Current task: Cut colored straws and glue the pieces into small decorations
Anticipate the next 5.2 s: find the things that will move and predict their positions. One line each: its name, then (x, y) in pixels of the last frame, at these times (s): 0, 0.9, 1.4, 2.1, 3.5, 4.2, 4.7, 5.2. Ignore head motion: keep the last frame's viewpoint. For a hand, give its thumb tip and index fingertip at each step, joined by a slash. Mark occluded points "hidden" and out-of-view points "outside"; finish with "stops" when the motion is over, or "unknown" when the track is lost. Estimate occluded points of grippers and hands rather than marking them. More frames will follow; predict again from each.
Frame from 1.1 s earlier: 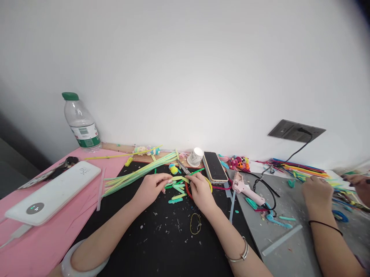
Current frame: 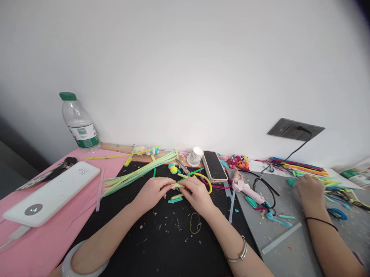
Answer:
yellow-green pipe cleaner: (177, 185) (177, 186) (178, 186) (176, 174) stops
left hand: (174, 184)/(176, 188) (175, 188)/(177, 189) (174, 186)/(176, 189) (168, 178)/(169, 181) stops
right hand: (181, 188)/(176, 185) (181, 188)/(178, 189) (182, 187)/(179, 185) (183, 188)/(181, 184) (189, 181)/(185, 175) (192, 182)/(187, 179) (194, 179)/(188, 173) (189, 182)/(186, 175)

